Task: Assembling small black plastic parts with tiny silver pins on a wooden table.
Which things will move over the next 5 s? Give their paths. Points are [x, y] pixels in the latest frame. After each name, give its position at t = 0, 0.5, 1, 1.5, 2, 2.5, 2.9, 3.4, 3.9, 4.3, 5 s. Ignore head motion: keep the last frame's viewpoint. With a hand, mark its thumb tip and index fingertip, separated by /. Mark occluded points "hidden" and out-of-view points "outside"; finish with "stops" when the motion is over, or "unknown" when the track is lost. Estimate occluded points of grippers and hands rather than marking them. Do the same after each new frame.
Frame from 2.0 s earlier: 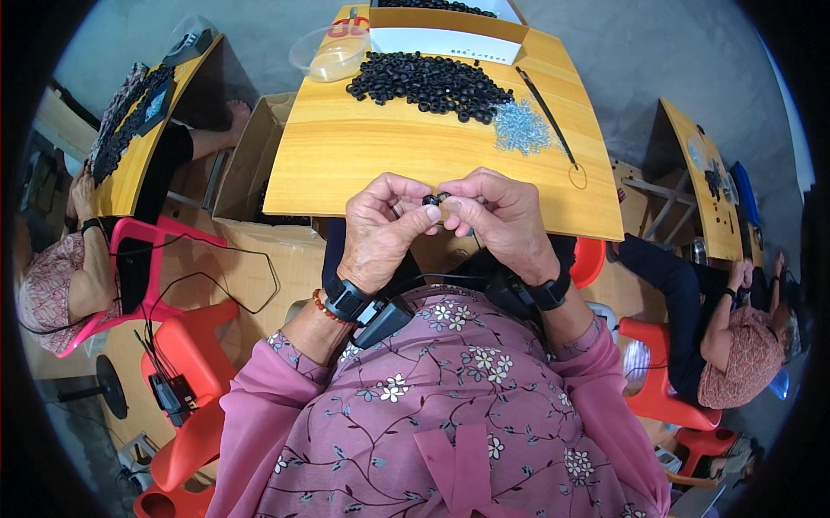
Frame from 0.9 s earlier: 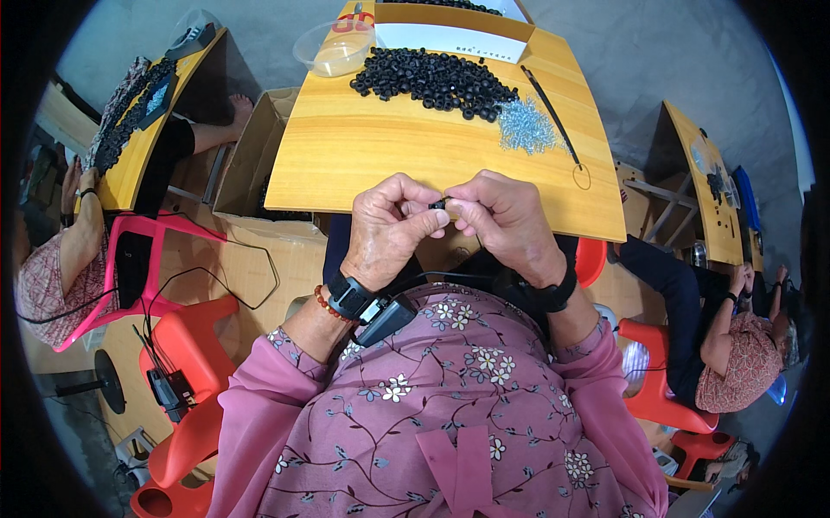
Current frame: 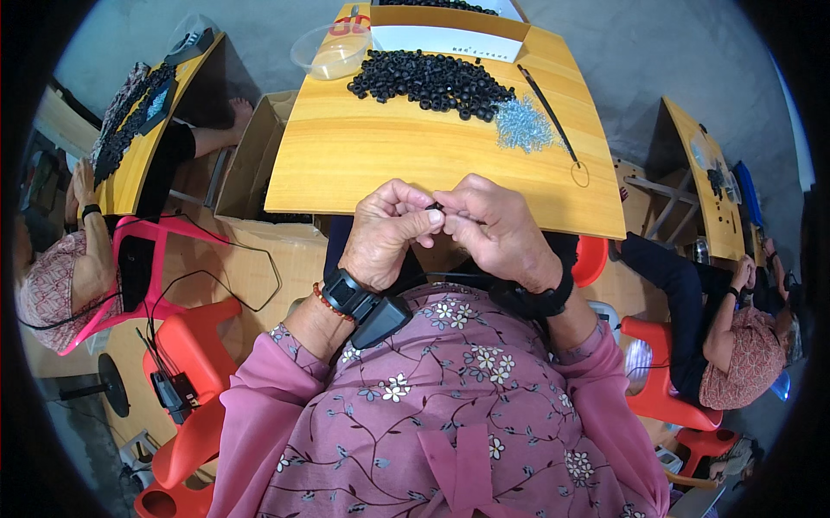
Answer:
small black plastic part: [436, 207] [435, 213] [441, 208] [440, 219] [443, 225] [441, 218] [448, 212] [448, 215] [451, 219] stops
left hand: [432, 212]/[426, 202] [418, 203]/[422, 209] [421, 203]/[430, 210] [427, 210]/[431, 219] [429, 214]/[432, 217] [426, 210]/[432, 213] [431, 211]/[443, 217] [434, 209]/[442, 223] [442, 214]/[445, 219] [446, 223]/[445, 226] [447, 223]/[446, 222]
right hand: [448, 224]/[438, 203] [428, 233]/[430, 206] [437, 226]/[442, 198] [437, 233]/[440, 212] [436, 240]/[435, 216] [433, 240]/[439, 211] [443, 234]/[452, 206] [438, 237]/[451, 213] [468, 211]/[459, 214] [468, 215]/[462, 217] [466, 218]/[460, 216]

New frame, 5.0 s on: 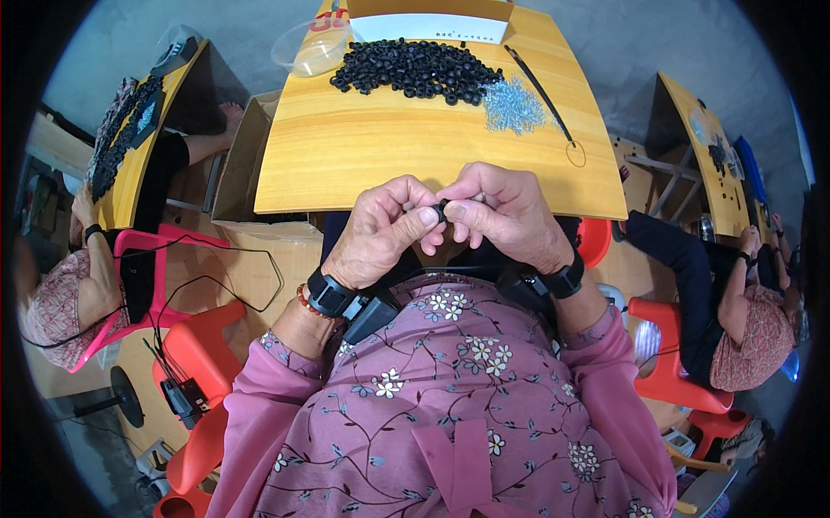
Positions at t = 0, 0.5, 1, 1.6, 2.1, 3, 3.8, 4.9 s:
small black plastic part: [441, 211] [436, 199] [427, 198] [426, 206] [426, 204] [427, 201] [422, 203] [429, 193]
left hand: [434, 212]/[435, 211] [430, 204]/[431, 206] [412, 197]/[422, 203] [410, 196]/[418, 203] [414, 197]/[418, 203] [414, 202]/[417, 205] [411, 196]/[413, 199] [419, 197]/[426, 205]
right hand: [455, 205]/[448, 203] [442, 213]/[443, 203] [428, 212]/[436, 194] [426, 221]/[431, 202] [424, 222]/[427, 202] [428, 218]/[423, 192] [419, 218]/[421, 194] [426, 215]/[439, 204]

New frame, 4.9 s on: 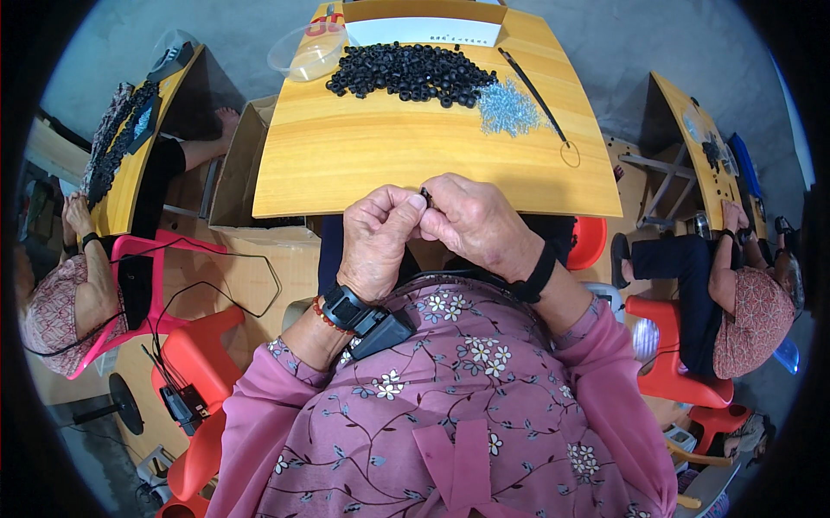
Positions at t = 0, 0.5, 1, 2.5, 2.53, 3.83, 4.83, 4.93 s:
left hand: [416, 199]/[423, 208] [404, 195]/[411, 202] [400, 190]/[409, 197] [413, 202]/[421, 211] [412, 202]/[420, 211] [409, 194]/[415, 198] [397, 197]/[408, 195] [399, 192]/[409, 193]
right hand: [423, 217]/[436, 206] [411, 217]/[424, 203] [416, 214]/[416, 191] [433, 204]/[433, 204] [434, 205]/[433, 204] [428, 199]/[422, 189] [416, 210]/[413, 189] [419, 210]/[415, 189]

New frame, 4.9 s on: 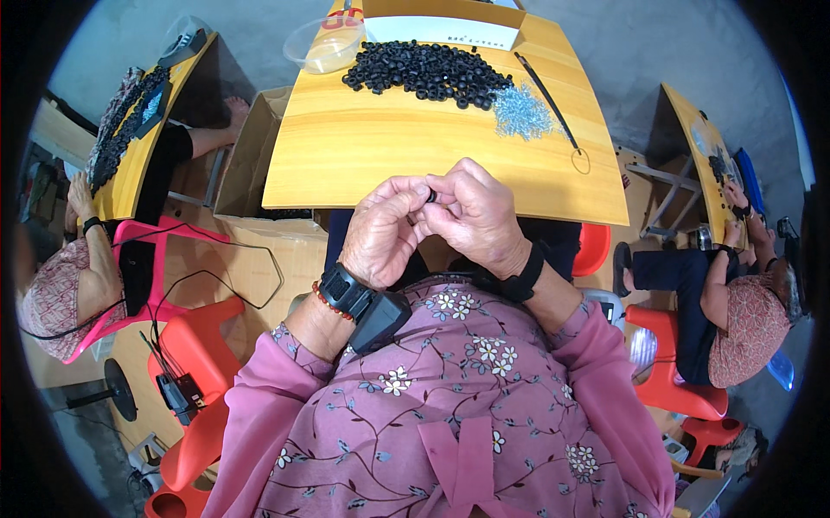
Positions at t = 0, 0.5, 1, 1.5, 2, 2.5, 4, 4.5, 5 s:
right hand: [432, 208]/[430, 187] [425, 209]/[424, 181] [423, 210]/[436, 196] [430, 203]/[426, 182] [417, 203]/[426, 191] [430, 204]/[426, 170] [445, 197]/[443, 197] [445, 193]/[437, 191] [451, 186]/[443, 188]

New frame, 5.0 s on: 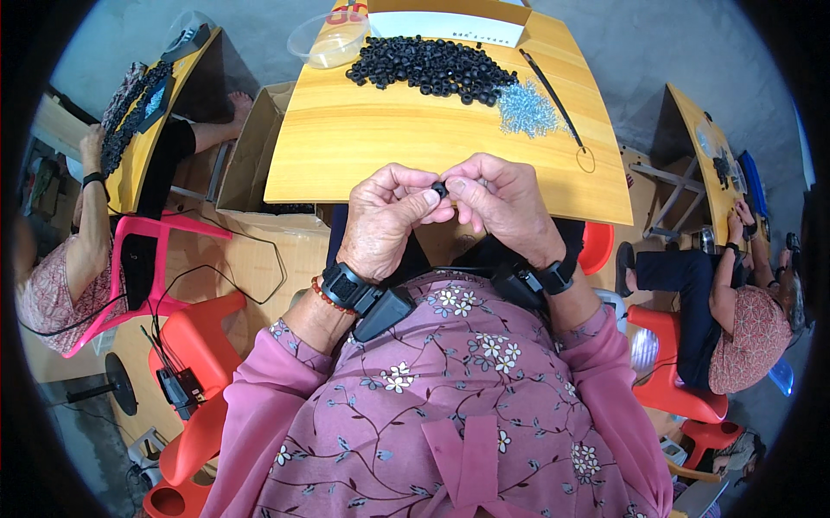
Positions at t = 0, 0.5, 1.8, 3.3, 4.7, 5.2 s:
small black plastic part: [440, 189] [438, 194] [438, 188] [443, 194] [448, 207] [443, 202]
left hand: [429, 192]/[432, 179] [424, 193]/[429, 185] [429, 189]/[433, 182] [436, 189]/[443, 204] [449, 212]/[444, 207] [434, 193]/[439, 207]
right hand: [454, 183]/[446, 185] [448, 189]/[446, 192] [445, 193]/[444, 185] [438, 213]/[450, 202] [452, 194]/[466, 213] [444, 186]/[458, 205]

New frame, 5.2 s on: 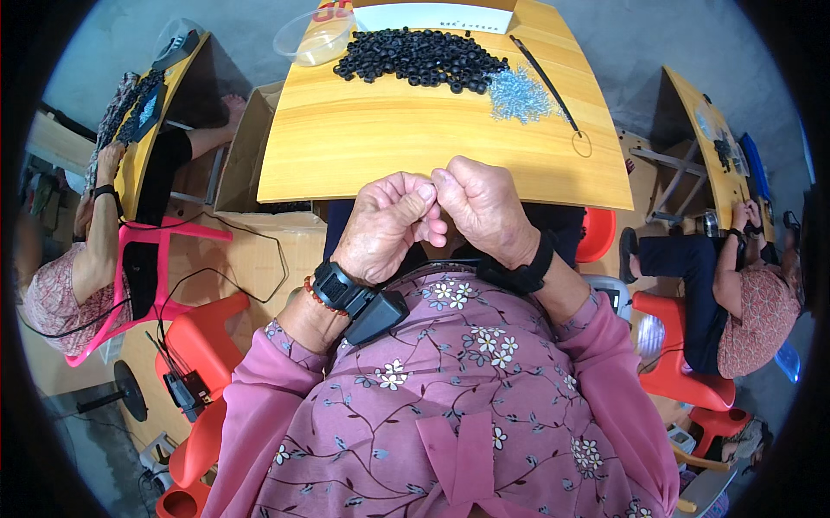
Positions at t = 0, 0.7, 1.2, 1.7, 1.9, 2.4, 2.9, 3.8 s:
small black plastic part: [434, 192] [435, 196] [429, 179] [433, 187] [437, 192] [440, 193] [439, 202] [441, 207]
left hand: [424, 184]/[430, 197] [423, 187]/[435, 201] [407, 175]/[419, 178] [415, 183]/[426, 189] [420, 186]/[430, 194] [426, 190]/[440, 200] [430, 195]/[438, 208] [429, 200]/[440, 213]
right hand: [434, 176]/[450, 194] [436, 187]/[455, 196] [436, 196]/[446, 156] [429, 212]/[436, 187] [429, 211]/[435, 186] [434, 214]/[448, 198] [439, 220]/[453, 209] [436, 229]/[452, 214]

